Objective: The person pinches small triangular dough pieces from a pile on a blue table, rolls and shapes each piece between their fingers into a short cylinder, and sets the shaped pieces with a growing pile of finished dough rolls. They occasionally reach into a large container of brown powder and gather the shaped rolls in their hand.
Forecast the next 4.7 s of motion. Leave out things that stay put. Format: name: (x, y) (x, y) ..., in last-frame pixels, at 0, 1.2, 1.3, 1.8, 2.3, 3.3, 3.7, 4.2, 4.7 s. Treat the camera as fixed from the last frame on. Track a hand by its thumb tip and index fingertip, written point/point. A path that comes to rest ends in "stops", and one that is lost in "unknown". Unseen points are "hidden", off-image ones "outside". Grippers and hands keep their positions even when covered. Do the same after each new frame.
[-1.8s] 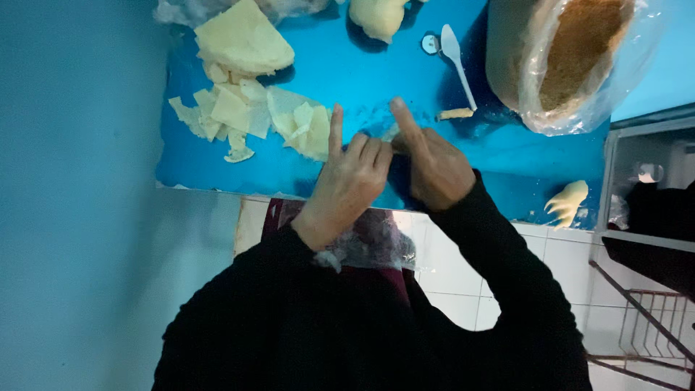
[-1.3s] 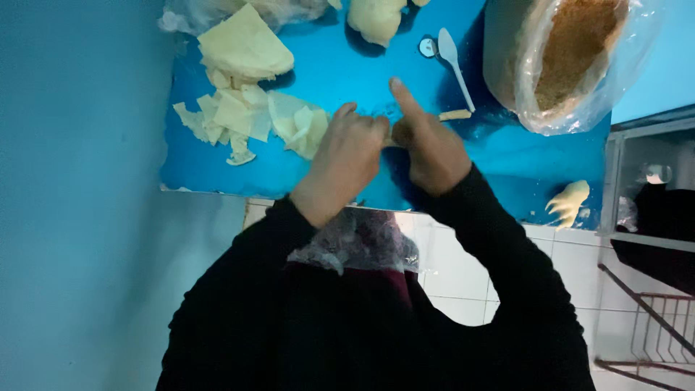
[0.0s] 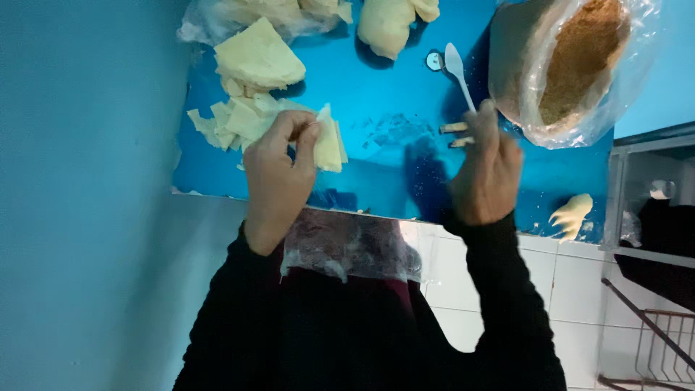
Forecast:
thin dough wrapper: (324, 130) (401, 158) (401, 158) (401, 158) (398, 161) (404, 159) (400, 158) (389, 157) (402, 159)
left hand: (314, 129)/(311, 126) (376, 180)/(357, 145) (381, 193)/(383, 164) (382, 189)/(383, 170) (379, 197)/(382, 172) (377, 197)/(383, 175) (376, 175)/(368, 164) (376, 165)/(370, 166) (379, 165)/(372, 166)
right hand: (465, 140)/(474, 102) (450, 161)/(458, 115) (485, 200)/(479, 156) (567, 248)/(553, 225) (423, 157)/(395, 135) (555, 60)/(556, 43) (576, 57)/(606, 39) (393, 161)/(400, 140) (431, 164)/(435, 125)

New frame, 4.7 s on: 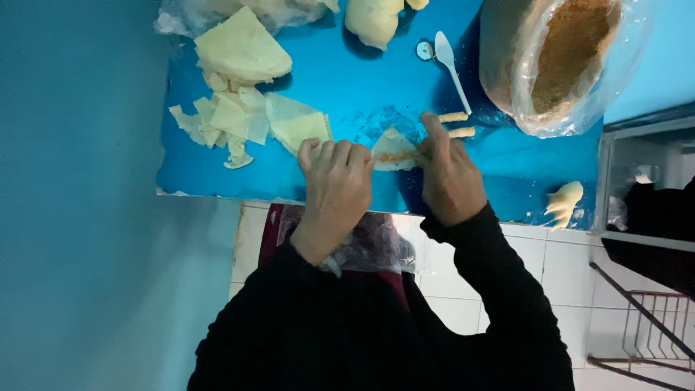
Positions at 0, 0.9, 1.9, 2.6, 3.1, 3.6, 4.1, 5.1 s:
thin dough wrapper: (394, 152) (392, 143) (391, 140) (392, 149) (434, 132) (462, 158) stops
thin dough wrapper: hidden hidden hidden hidden hidden (353, 136) (388, 144) (396, 159)
left hand: (371, 159)/(364, 160) (382, 157)/(384, 150) (380, 150)/(384, 141) (382, 176)/(381, 152) (318, 122)/(305, 115) (345, 126)/(344, 123) (360, 133)/(357, 114) (380, 190)/(379, 178)
right hand: (424, 156)/(427, 116) (401, 167)/(398, 119) (406, 152)/(404, 107) (405, 174)/(407, 135) (444, 133)/(457, 98) (351, 154)/(394, 92) (418, 142)/(466, 90) (575, 268)/(568, 222)

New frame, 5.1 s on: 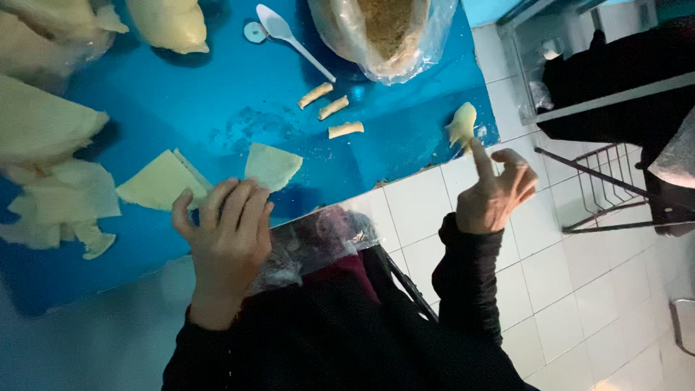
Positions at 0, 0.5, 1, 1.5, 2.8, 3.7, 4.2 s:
thin dough wrapper: (271, 166) (246, 188) (234, 193) (247, 185) (219, 206) (231, 199) (221, 192)
left hand: (270, 205)/(263, 195) (272, 216)/(258, 202) (273, 223)/(257, 207) (274, 221)/(261, 204) (238, 198)/(227, 201) (249, 219)/(246, 198) (252, 206)/(249, 193)
right hand: (494, 188)/(471, 148) (332, 162)/(284, 154) (286, 153)/(282, 153) (413, 50)/(389, 48) (251, 186)/(245, 159) (297, 181)/(271, 144) (283, 206)/(249, 167)

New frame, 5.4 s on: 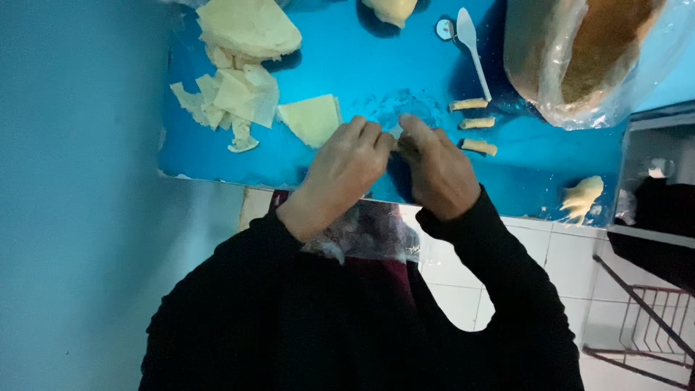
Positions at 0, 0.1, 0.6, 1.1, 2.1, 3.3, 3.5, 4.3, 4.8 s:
thin dough wrapper: (394, 136) (394, 137) (496, 88) stops
thin dough wrapper: hidden hidden hidden hidden (392, 104) (390, 140) (396, 141) (392, 143) (380, 143)
left hand: (374, 156)/(377, 150) (373, 155)/(374, 148) (377, 133)/(356, 80) (295, 138)/(299, 123) (311, 150)/(312, 128) (372, 184)/(381, 160) (375, 185)/(386, 160) (369, 166)/(359, 148) (369, 159)/(359, 151)
right hand: (405, 155)/(407, 122) (407, 151)/(407, 124) (428, 145)/(423, 97) (377, 151)/(376, 119) (422, 124)/(430, 101) (423, 154)/(421, 154) (565, 102)/(546, 86) (627, 32)/outside (381, 147)/(387, 117)

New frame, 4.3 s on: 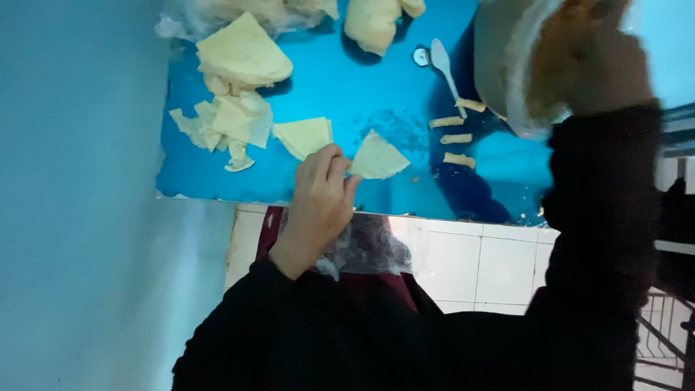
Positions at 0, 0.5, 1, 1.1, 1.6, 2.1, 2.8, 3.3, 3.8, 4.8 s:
thin dough wrapper: (378, 157) (367, 158) (380, 157) (381, 157) (376, 152) (372, 146) (372, 142) (371, 129) (445, 117) (453, 114)
left hand: (358, 179)/(348, 163) (358, 173)/(349, 165) (365, 175)/(358, 167) (370, 181)/(364, 164) (362, 184)/(368, 169) (360, 169)/(366, 156) (358, 159)/(361, 149) (376, 149)/(367, 106) (295, 131)/(295, 127) (335, 156)/(331, 126)
right hand: (576, 56)/(611, 18) (369, 162)/(372, 134) (408, 164)/(414, 117) (408, 166)/(412, 117) (399, 173)/(390, 132) (386, 154)/(379, 101) (387, 159)/(380, 115) (387, 156)/(382, 119) (453, 126)/(464, 89) (464, 86)/(512, 46)

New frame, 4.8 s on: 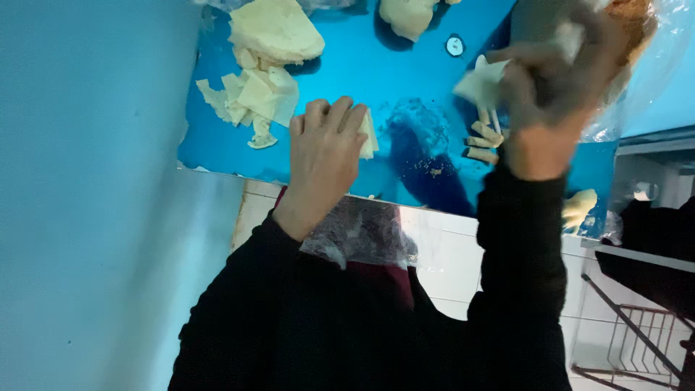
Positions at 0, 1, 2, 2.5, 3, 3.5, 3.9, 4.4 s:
thin dough wrapper: (482, 84) (415, 153) (420, 152) (415, 153) (413, 153) (410, 152) (417, 153) (416, 146)
left hand: (362, 140)/(362, 108) (396, 190)/(400, 160) (395, 187)/(407, 160) (387, 173)/(388, 149) (384, 161)/(378, 155) (386, 159)/(379, 155) (397, 166)/(398, 158) (395, 162)/(401, 154)
right hand: (506, 76)/(566, 35) (442, 151)/(406, 135) (608, 70)/(631, 25) (567, 72)/(587, 48) (438, 145)/(454, 104) (431, 163)/(438, 133) (438, 166)/(449, 126) (417, 178)/(433, 125)

